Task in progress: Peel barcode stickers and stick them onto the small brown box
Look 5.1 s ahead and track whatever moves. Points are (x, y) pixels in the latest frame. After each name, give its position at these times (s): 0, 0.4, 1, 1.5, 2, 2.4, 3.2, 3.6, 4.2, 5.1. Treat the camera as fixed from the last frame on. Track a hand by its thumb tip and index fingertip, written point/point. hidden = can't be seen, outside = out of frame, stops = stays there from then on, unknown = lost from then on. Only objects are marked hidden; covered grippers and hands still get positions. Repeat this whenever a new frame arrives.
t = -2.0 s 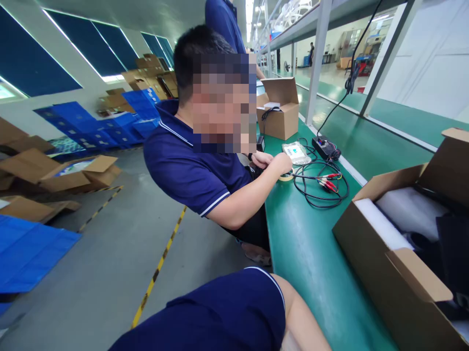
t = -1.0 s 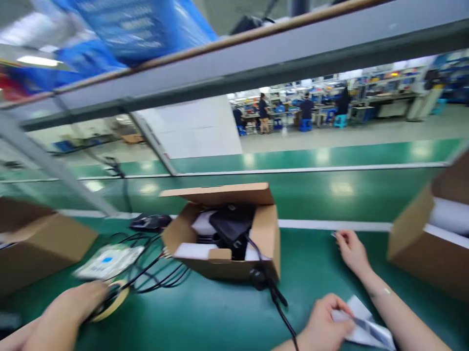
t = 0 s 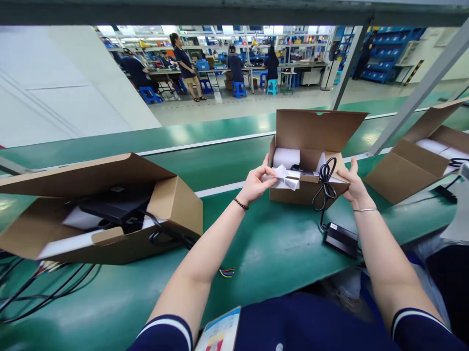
small brown cardboard box: (308, 164) (245, 189) (253, 199) (262, 202) (260, 203) (259, 205) (258, 201) (224, 208) stops
white barcode sticker strips: (287, 177) (224, 258) (204, 284) (235, 250) (231, 252) (230, 251) (215, 231) (200, 219) (208, 211) (208, 199)
small white barcode sticker: hidden hidden (269, 133) (251, 154) (232, 180) (235, 187) stops
left hand: (279, 179)/(274, 178) (213, 259)/(210, 261) (191, 279)/(193, 287) (208, 263)/(225, 263) (208, 263)/(222, 264) (207, 261)/(221, 265) (198, 244)/(202, 244) (197, 234)/(200, 233) (196, 232)/(200, 232) (200, 220)/(209, 218)
right hand: (337, 171)/(354, 160) (281, 189)/(293, 168) (268, 164)/(271, 135) (260, 157)/(256, 154) (225, 184)/(239, 182) (231, 188)/(238, 189) (237, 185)/(235, 172) (199, 208)/(189, 195) (235, 183)/(221, 193) (227, 178)/(215, 172)

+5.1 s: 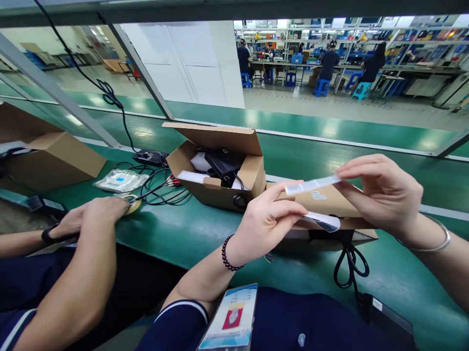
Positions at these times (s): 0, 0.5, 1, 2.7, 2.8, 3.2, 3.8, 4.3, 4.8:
small brown cardboard box: (326, 213) (326, 213) (326, 213) (310, 210) (310, 211) (305, 204) (303, 201) (304, 204) (304, 205)
white barcode sticker strips: (314, 198) (303, 197) (295, 195) hidden hidden (302, 230) (307, 238) (300, 227) (300, 226)
small silver sticker: hidden hidden (300, 196) (320, 198) stops
left hand: (297, 213)/(307, 215) (295, 203)/(295, 201) (295, 199)/(297, 197) unknown
right hand: (336, 185)/(340, 178) (337, 189)/(340, 183) (316, 194)/(308, 191) (314, 193)/(327, 196) stops

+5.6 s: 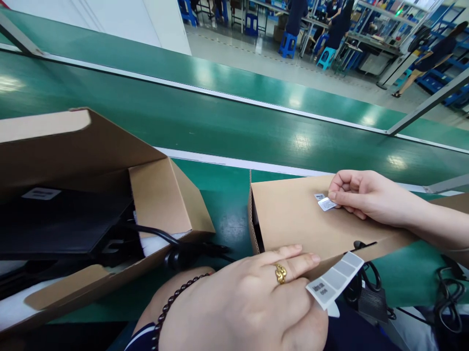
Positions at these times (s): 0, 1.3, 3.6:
small brown cardboard box: (319, 224) (319, 223) (299, 210)
black power adapter with cable: (372, 304) (372, 304) (302, 212)
right hand: (320, 201)/(332, 198) (324, 201)/(329, 200) (315, 225)/(299, 183)

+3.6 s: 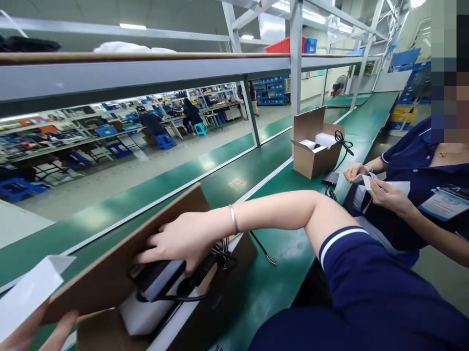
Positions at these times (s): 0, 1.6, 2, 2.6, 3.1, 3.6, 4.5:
small brown cardboard box: (147, 283) (81, 344) stops
white barcode sticker strips: hidden (225, 263) (230, 258) (210, 263) (209, 260) (221, 257) (204, 262)
black power adapter with cable: (161, 276) (121, 306) stops
right hand: (186, 270)/(142, 262) (249, 212)/(244, 205) (250, 233)/(242, 228) unknown

